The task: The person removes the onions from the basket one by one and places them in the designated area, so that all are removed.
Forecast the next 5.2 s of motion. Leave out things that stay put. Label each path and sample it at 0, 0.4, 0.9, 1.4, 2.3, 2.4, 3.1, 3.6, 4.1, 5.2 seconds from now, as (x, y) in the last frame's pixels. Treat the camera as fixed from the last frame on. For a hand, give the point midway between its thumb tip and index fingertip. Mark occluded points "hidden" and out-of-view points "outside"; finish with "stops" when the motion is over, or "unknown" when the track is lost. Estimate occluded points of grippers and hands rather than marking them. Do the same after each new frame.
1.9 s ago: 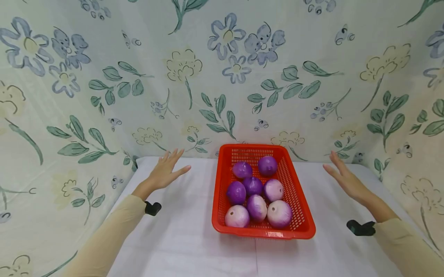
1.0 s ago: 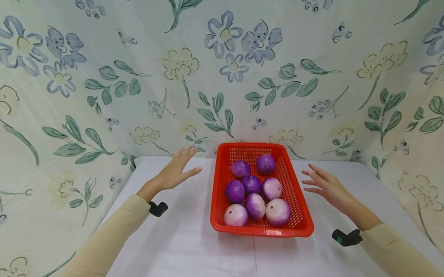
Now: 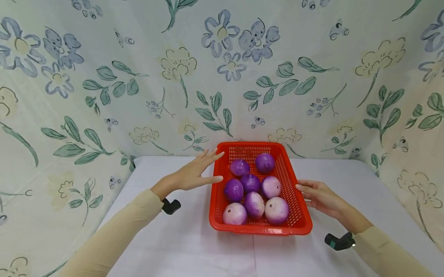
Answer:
oval purple and white onion: (254, 205) (254, 205) (254, 205) (254, 205) (255, 205) (255, 205) (256, 205) (256, 205) (256, 202) (252, 182)
left hand: (226, 166) (239, 169) (253, 176) (261, 187) (266, 203) (266, 203) (265, 208) (265, 207) (266, 203) (260, 183)

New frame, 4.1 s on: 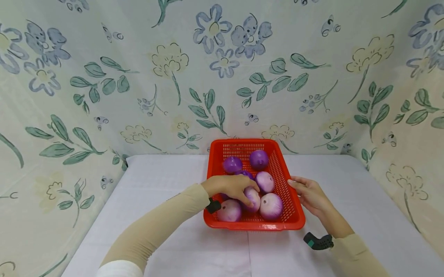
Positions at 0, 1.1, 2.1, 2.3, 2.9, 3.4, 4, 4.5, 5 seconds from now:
oval purple and white onion: (250, 199) (245, 180) (214, 159) (205, 156) (190, 163) (188, 170) stops
left hand: (260, 200) (254, 180) (218, 158) (209, 155) (194, 161) (191, 168) (192, 165) (206, 161) (229, 166)

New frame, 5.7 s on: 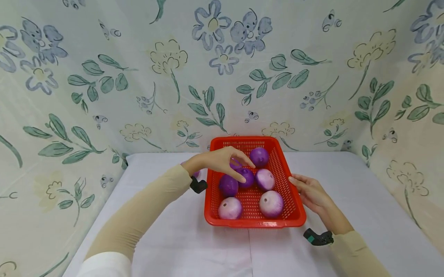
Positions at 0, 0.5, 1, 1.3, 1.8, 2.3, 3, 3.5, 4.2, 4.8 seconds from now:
large pale purple onion: (271, 204) (271, 204) (271, 204) (271, 204) (272, 205) (272, 207) (272, 206) (272, 201) (263, 187) (235, 165)
left hand: (253, 176) (269, 184) (279, 191) (282, 196) (283, 204) (283, 208) (283, 208) (283, 200) (271, 185) (242, 161)

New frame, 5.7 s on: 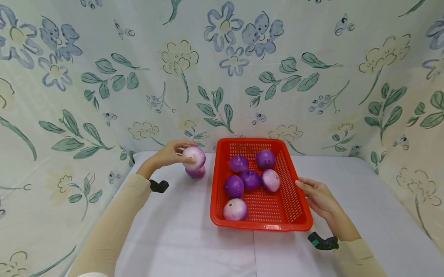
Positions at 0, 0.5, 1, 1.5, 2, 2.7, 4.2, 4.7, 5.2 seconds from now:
large pale purple onion: (194, 158) (177, 161) (173, 167) (172, 169) stops
left hand: (198, 154) (181, 157) (176, 161) (176, 164) (176, 165) (173, 161) (237, 167) (251, 184) (254, 200)

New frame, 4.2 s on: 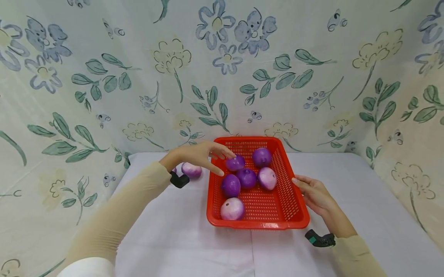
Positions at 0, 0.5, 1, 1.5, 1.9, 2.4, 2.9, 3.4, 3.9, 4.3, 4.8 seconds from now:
round pale purple onion: (232, 209) (232, 209) (232, 209) (232, 209) (232, 210) (232, 210) (232, 210) (236, 209) (245, 192) (245, 177) (231, 165)
left hand: (233, 167) (247, 183) (250, 199) (247, 207) (244, 211) (243, 214) (243, 214) (247, 212) (254, 192) (253, 174) (238, 159)

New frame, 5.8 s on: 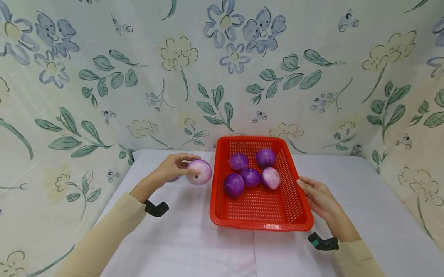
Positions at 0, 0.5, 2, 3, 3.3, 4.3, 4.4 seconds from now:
round pale purple onion: (199, 172) (192, 181) (185, 188) stops
left hand: (202, 165) (195, 174) (191, 177) (219, 157) (231, 154) (266, 158) (269, 161)

